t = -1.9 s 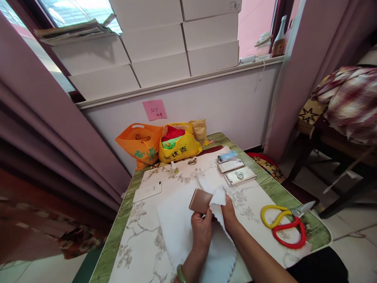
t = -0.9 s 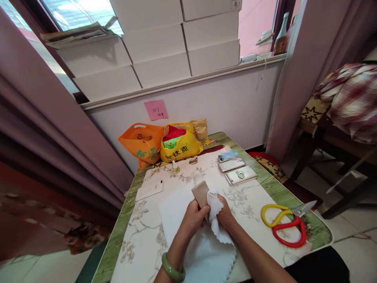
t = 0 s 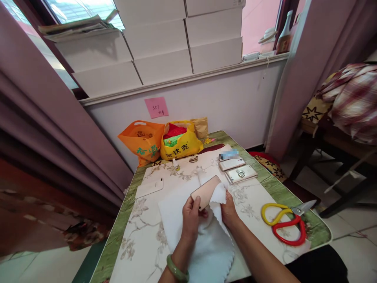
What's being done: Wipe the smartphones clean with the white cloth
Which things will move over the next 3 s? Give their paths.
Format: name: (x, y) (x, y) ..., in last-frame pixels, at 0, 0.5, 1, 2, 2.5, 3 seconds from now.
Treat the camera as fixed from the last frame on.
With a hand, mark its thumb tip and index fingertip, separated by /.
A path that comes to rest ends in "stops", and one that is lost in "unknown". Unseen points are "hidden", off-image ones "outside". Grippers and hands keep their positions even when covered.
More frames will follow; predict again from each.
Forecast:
rose-gold smartphone: (206, 193) (212, 200) (213, 183) (212, 186) (210, 178) (214, 211)
left hand: (201, 198)/(202, 198) (220, 216)/(217, 212) (216, 205)/(216, 197) (211, 192)/(213, 205) (207, 181)/(208, 189) (213, 205)/(212, 214)

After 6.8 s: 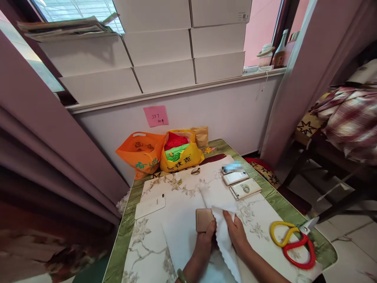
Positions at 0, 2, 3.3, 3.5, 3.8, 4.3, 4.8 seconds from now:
rose-gold smartphone: hidden (203, 219) (210, 232) (213, 229) (207, 223) (208, 225) (208, 227)
white cloth with scalloped edge: (217, 248) (217, 245) (229, 240) (231, 239) (207, 252) (217, 228) (223, 234)

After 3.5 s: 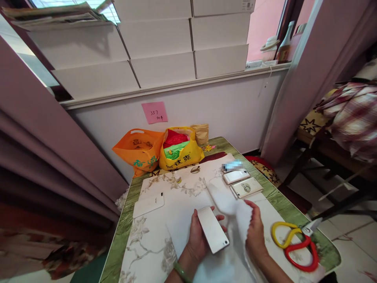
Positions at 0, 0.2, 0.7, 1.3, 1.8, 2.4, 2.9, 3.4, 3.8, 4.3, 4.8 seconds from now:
rose-gold smartphone: (213, 230) (207, 223) (207, 225) (208, 228) hidden hidden (203, 207) (203, 224) (204, 238) (204, 212) (205, 237)
white cloth with scalloped edge: (232, 240) (206, 253) (217, 229) (223, 235) (205, 233) (208, 247) (207, 236) (206, 248) (211, 250) (205, 231) (210, 253)
right hand: (234, 216)/(237, 203) (215, 242)/(205, 232) (215, 247)/(207, 244) (236, 206)/(234, 202) (208, 240)/(203, 217) (196, 229)/(198, 205) (203, 265)/(205, 226) (191, 233)/(190, 211) (196, 217)/(200, 199) (201, 279)/(199, 237) (197, 220)/(200, 202)

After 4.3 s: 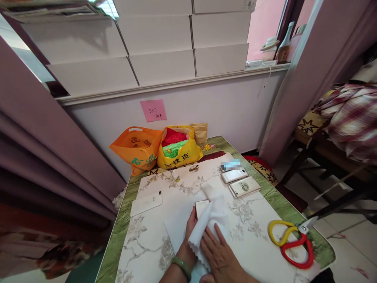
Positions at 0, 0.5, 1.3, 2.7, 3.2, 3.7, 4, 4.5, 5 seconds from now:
rose-gold smartphone: (202, 211) (203, 235) hidden hidden (203, 222) (205, 223) (206, 223) (206, 230) hidden
white cloth with scalloped edge: (203, 230) (208, 251) (207, 251) (209, 263) (212, 264) (211, 263) (213, 261) (212, 259) (210, 266)
left hand: (198, 208)/(208, 204) (200, 208)/(210, 204) (198, 210)/(204, 206) (196, 210)/(205, 204) (200, 206)/(212, 204) (196, 210)/(202, 202) (198, 206)/(210, 205) (200, 208)/(210, 207) (196, 216)/(200, 210)
right hand: (199, 277)/(197, 235) (196, 219)/(199, 200) (194, 225)/(194, 206) (196, 225)/(196, 204) (213, 237)/(212, 215) (196, 229)/(193, 207) (212, 205)/(209, 196) (217, 228)/(209, 213) (192, 243)/(187, 218)

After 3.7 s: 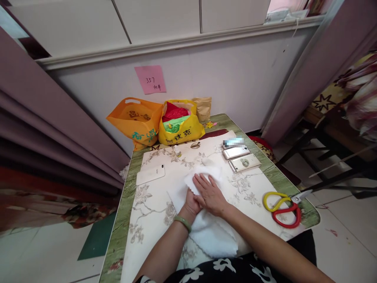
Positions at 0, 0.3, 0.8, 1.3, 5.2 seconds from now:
rose-gold smartphone: (203, 192) (204, 192) (203, 198) hidden (216, 199)
white cloth with scalloped edge: (207, 222) (209, 220) (209, 219) (207, 224) (221, 230)
left hand: (195, 181)/(201, 175) (197, 178)/(208, 178) (198, 180)/(208, 179) (195, 187)/(199, 182) (217, 190)/(216, 185)
right hand: (195, 196)/(192, 179) (211, 177)/(208, 169) (215, 196)/(208, 184) (191, 207)/(187, 188) (226, 184)/(219, 181)

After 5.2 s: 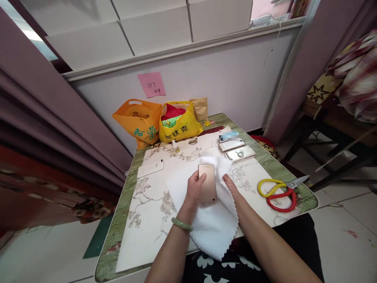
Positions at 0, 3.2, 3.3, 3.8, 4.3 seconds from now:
rose-gold smartphone: (207, 184) (201, 183) (198, 181) (206, 171) (202, 174)
left hand: (207, 174)/(208, 172) (198, 190)/(194, 193) (195, 183)/(192, 186) (210, 176)/(206, 166) (208, 176)/(205, 183)

